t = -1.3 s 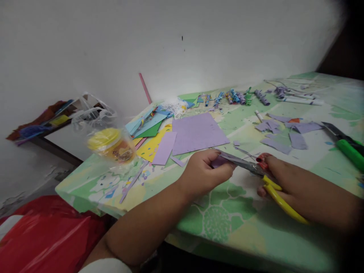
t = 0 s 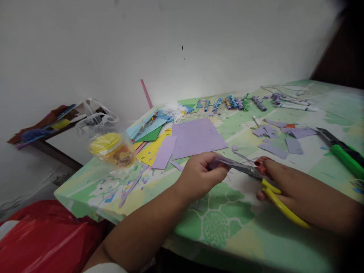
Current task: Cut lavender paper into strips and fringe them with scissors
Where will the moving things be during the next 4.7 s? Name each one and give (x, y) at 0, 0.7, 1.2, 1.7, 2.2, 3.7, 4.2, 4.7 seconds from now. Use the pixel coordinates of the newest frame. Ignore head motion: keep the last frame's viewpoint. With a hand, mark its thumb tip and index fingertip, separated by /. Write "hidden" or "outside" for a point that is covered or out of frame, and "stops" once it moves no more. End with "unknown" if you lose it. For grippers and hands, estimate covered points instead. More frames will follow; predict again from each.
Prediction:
small fringed lavender paper piece: (221, 160) (219, 159) (218, 158) (216, 154) (219, 158) (220, 161) (222, 161) (219, 159)
left hand: (229, 169)/(230, 169) (229, 169)/(229, 168) (230, 165)/(228, 164) (225, 157)/(224, 160) (228, 162)/(230, 165) (225, 171)/(228, 171) (229, 168)/(228, 173) (226, 166)/(224, 173)

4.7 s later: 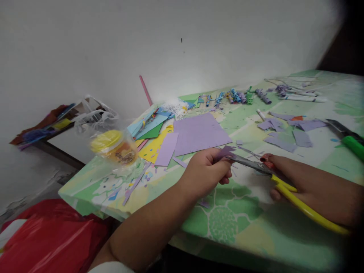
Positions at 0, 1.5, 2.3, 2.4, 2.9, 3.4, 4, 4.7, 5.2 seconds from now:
small fringed lavender paper piece: (225, 154) (229, 155) (227, 152) (224, 150) (230, 155) (229, 151) (226, 147) (230, 146) (233, 151)
right hand: (261, 186)/(260, 172) (262, 187)/(260, 172) (265, 184)/(263, 170) (265, 184)/(263, 171) (265, 188)/(264, 176) (264, 187)/(268, 177) (265, 187)/(263, 176) (265, 185)/(269, 178) (266, 188)/(265, 179)

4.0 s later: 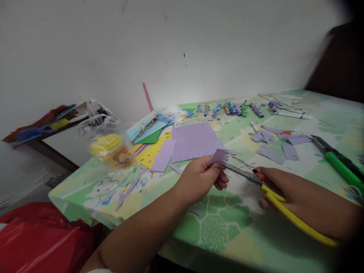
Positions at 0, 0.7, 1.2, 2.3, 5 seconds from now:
yellow and red handled scissors: (261, 184) (260, 180) (262, 185) (263, 184) (289, 154)
small fringed lavender paper piece: (219, 157) (223, 156) (225, 160) (220, 154) (249, 176)
left hand: (222, 165)/(223, 173) (224, 167)/(227, 172) (225, 168)/(226, 176) (222, 163)/(222, 171) (254, 192)/(254, 189)
right hand: (255, 196)/(254, 186) (255, 195)/(259, 188) (255, 198)/(255, 189) (255, 197)/(249, 183) (251, 173)/(261, 167)

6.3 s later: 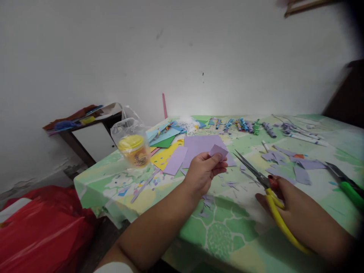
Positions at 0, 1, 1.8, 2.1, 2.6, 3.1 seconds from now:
small fringed lavender paper piece: (218, 152) (226, 161) (226, 163) (225, 163) (224, 164) (228, 167)
left hand: (226, 154)/(222, 157) (231, 166)/(227, 167) (232, 170)/(229, 171) (233, 169)/(230, 171) (228, 168)/(227, 171) (229, 168)/(231, 176)

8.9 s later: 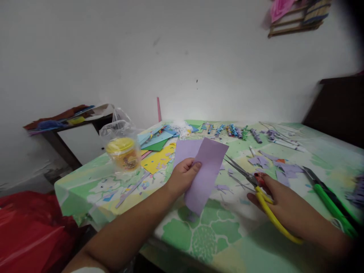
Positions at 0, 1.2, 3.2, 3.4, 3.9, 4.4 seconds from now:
yellow and red handled scissors: (255, 184) (250, 195) (251, 198) (251, 198) (254, 200) hidden
left hand: (204, 162)/(203, 167) (200, 165)/(202, 170) (196, 161)/(197, 168) stops
right hand: (248, 191)/(252, 180) (247, 207)/(247, 200) (249, 211)/(251, 210) (249, 212)/(251, 211) (253, 215)/(251, 209) unknown

